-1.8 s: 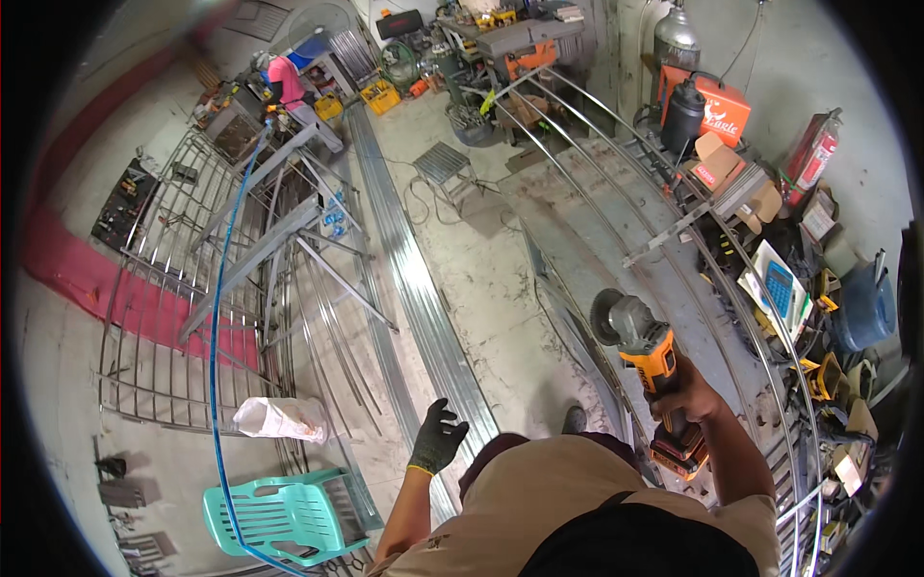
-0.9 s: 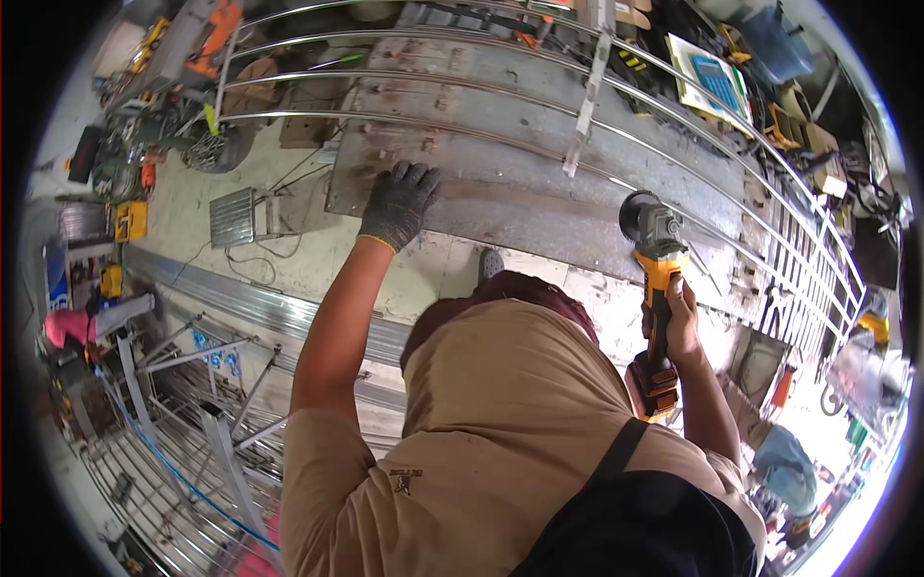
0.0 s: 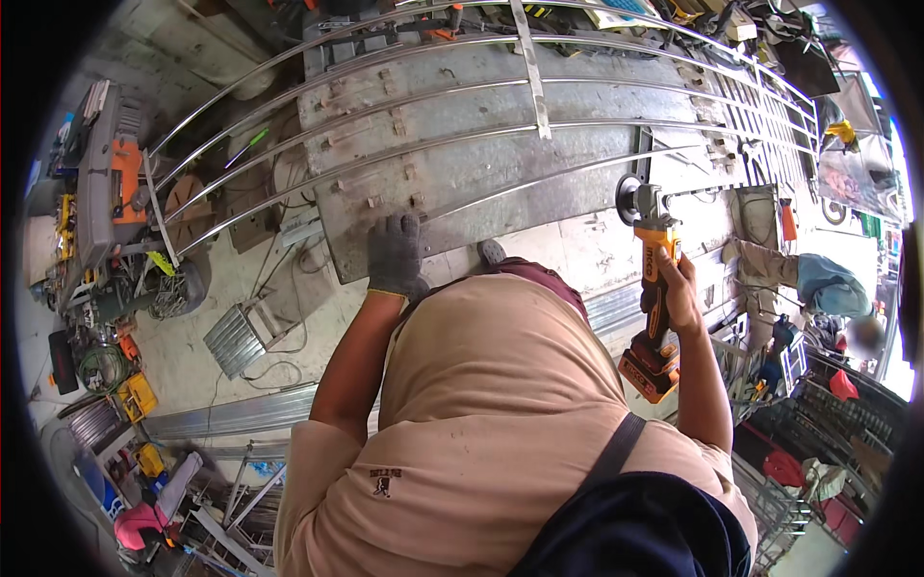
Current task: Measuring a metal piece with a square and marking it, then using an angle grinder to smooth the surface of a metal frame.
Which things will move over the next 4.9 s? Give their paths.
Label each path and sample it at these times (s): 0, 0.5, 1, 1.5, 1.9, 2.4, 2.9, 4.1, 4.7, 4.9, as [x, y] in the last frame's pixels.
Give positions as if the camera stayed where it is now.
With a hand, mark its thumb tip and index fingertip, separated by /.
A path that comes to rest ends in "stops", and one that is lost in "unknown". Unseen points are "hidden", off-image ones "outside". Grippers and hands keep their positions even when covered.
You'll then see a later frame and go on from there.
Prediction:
yellow and black cordless angle grinder: [657, 271] [660, 291] [662, 291] [642, 244] [622, 219] [580, 230] [525, 249] [574, 235] [600, 227] [618, 217]
long flat metal strip: [556, 176] [542, 181] [549, 187] [564, 183] [535, 187] [496, 200] [501, 197] [498, 196] [502, 191] [500, 188]
left hand: [417, 228]/[411, 221] [403, 216]/[411, 208] [405, 235]/[407, 213] [411, 240]/[405, 232] [413, 238]/[405, 238] [423, 235]/[414, 235] stops
right hand: [659, 248]/[651, 255] [664, 271]/[656, 279] [666, 274]/[657, 275] [627, 225]/[640, 227] [599, 194]/[615, 198] [549, 212]/[575, 211] [490, 237]/[524, 229] [543, 212]/[571, 212] [569, 198]/[594, 204] [588, 188]/[613, 197]

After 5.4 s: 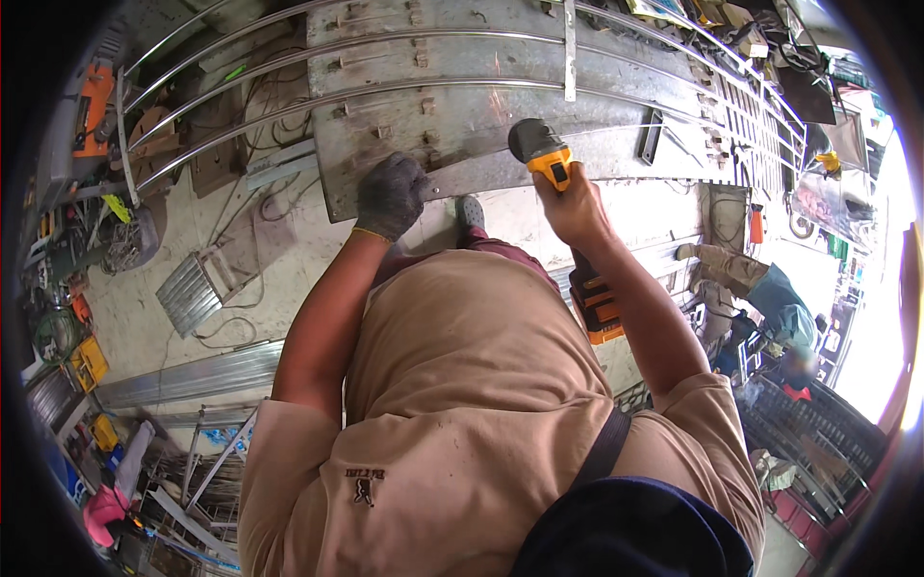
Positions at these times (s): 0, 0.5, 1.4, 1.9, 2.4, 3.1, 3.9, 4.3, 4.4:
yellow and black cordless angle grinder: [566, 202] [575, 199] [550, 202] [590, 197] [657, 209] [613, 223] [556, 209] [516, 222] [507, 223]
long flat metal strip: [520, 143] [523, 141] [546, 137] [529, 138] [555, 136] [541, 146] [504, 149] [516, 147] [514, 148]
left hand: [428, 179]/[417, 179] [423, 180]/[416, 177] [420, 177]/[412, 175] [423, 178]/[412, 177] [405, 185]/[402, 182] [405, 177]/[391, 175] [409, 186]/[403, 179] stops
right hand: [538, 175]/[562, 178] [547, 171]/[570, 174] [520, 180]/[547, 180] [562, 166]/[585, 172] [645, 205]/[648, 184] [599, 179]/[613, 192] [525, 176]/[551, 185] [481, 195]/[514, 193] [472, 200]/[505, 196]

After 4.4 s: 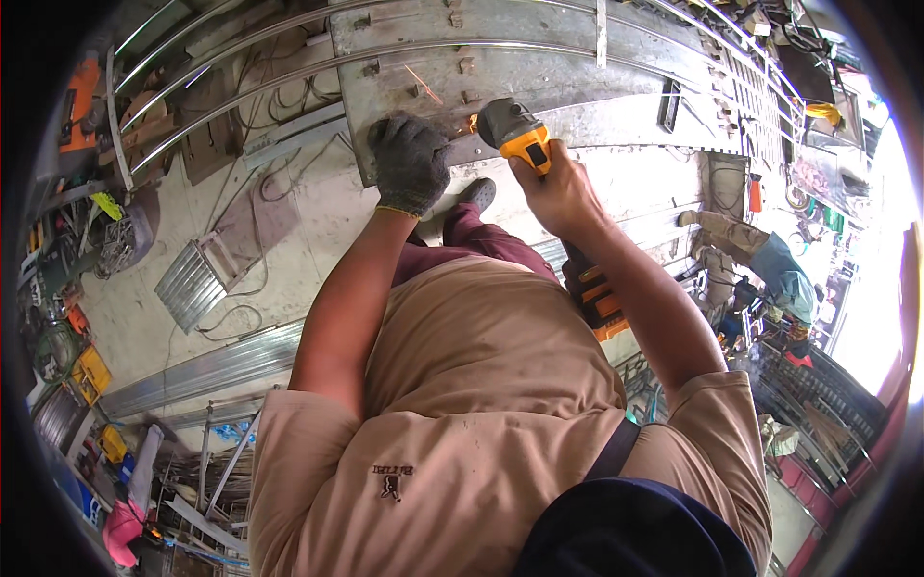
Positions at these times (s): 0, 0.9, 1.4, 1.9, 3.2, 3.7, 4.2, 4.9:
yellow and black cordless angle grinder: [549, 185] [534, 189] [578, 178] [641, 156] [645, 173] [620, 175] [599, 180] [609, 182]
left hand: [445, 144]/[440, 141] [446, 144]/[446, 137] [447, 146]/[442, 141] [438, 151]/[434, 147] [440, 157]/[427, 159] [449, 154]/[434, 159] [446, 155]/[434, 155] [451, 156]/[441, 154]
right hand: [516, 160]/[544, 158] [499, 171]/[530, 161] [546, 149]/[571, 149] [622, 119]/[636, 136] [630, 142]/[641, 150] [600, 148]/[615, 153] [575, 157]/[595, 158] [583, 154]/[601, 156]

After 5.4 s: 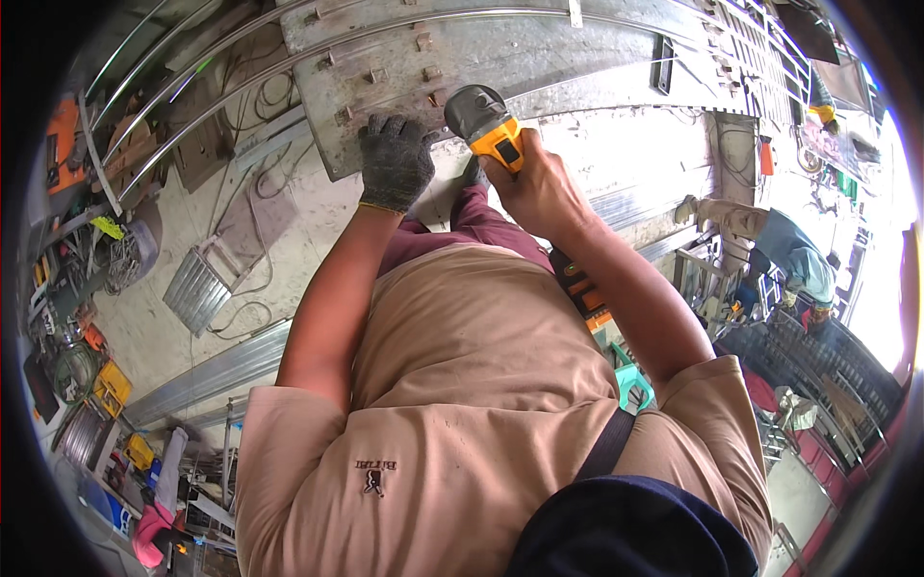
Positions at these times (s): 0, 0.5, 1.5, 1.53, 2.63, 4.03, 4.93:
yellow and black cordless angle grinder: [521, 176] [587, 157] [526, 177] [531, 176] [555, 171] [549, 166] [625, 140]
long flat metal strip: [527, 89] [517, 96] [531, 90] [531, 89] [546, 86] [547, 87] [533, 84]
right hand: [488, 161]/[522, 148] [554, 128]/[577, 129] [499, 157]/[525, 150] [500, 157]/[526, 150] [526, 150]/[554, 145] [518, 145]/[542, 139] [605, 106]/[624, 118]

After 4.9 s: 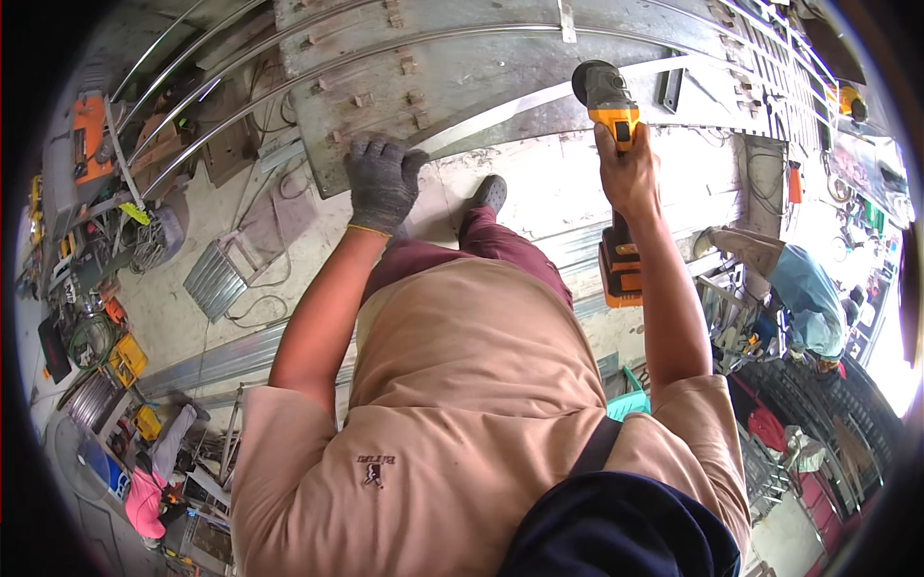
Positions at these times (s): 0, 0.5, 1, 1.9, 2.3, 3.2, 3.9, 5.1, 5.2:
yellow and black cordless angle grinder: [622, 162] [580, 205] [599, 219] [541, 196] [524, 195] [486, 202] [485, 202] [628, 158] [625, 158]
left hand: [419, 152]/[408, 151] [434, 159]/[415, 163] [390, 191]/[380, 192] [414, 154]/[410, 151] [417, 153]/[412, 149] [418, 153]/[419, 150] [423, 150]/[420, 150] [410, 161]/[401, 155] [410, 159]/[401, 153]
right hand: [600, 125]/[624, 137] [551, 176]/[579, 176] [572, 183]/[598, 190] [502, 168]/[539, 165] [484, 169]/[521, 166] [447, 187]/[488, 172] [447, 188]/[487, 174] [606, 116]/[628, 134] [601, 118]/[624, 135]

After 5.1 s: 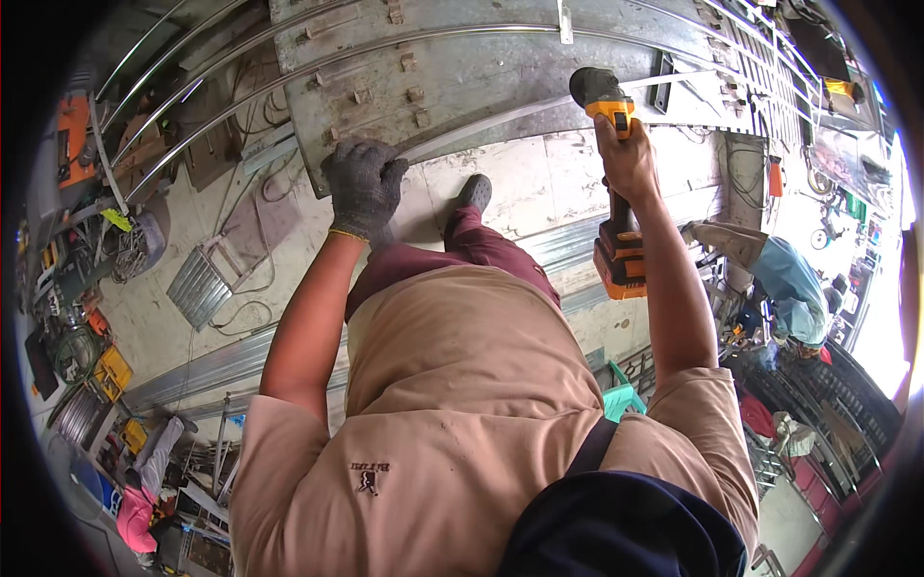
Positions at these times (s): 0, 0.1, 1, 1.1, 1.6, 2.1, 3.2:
yellow and black cordless angle grinder: [618, 156] [615, 156] [494, 208] [505, 222] [577, 333] [559, 353] [750, 221]
long flat metal strip: [523, 111] [522, 110] [545, 103] [549, 95] [585, 80] [591, 61] [512, 104]
left hand: [403, 160]/[394, 154] [404, 158]/[394, 153] [404, 154]/[393, 150] [390, 157]/[376, 159] [412, 145]/[408, 119] [446, 109]/[438, 83] [383, 166]/[373, 136]
right hand: [598, 116]/[617, 133] [593, 117]/[613, 134] [461, 190]/[496, 179] [478, 194]/[511, 189] [605, 307]/[585, 305] [552, 342]/[551, 347] [742, 218]/[747, 212]

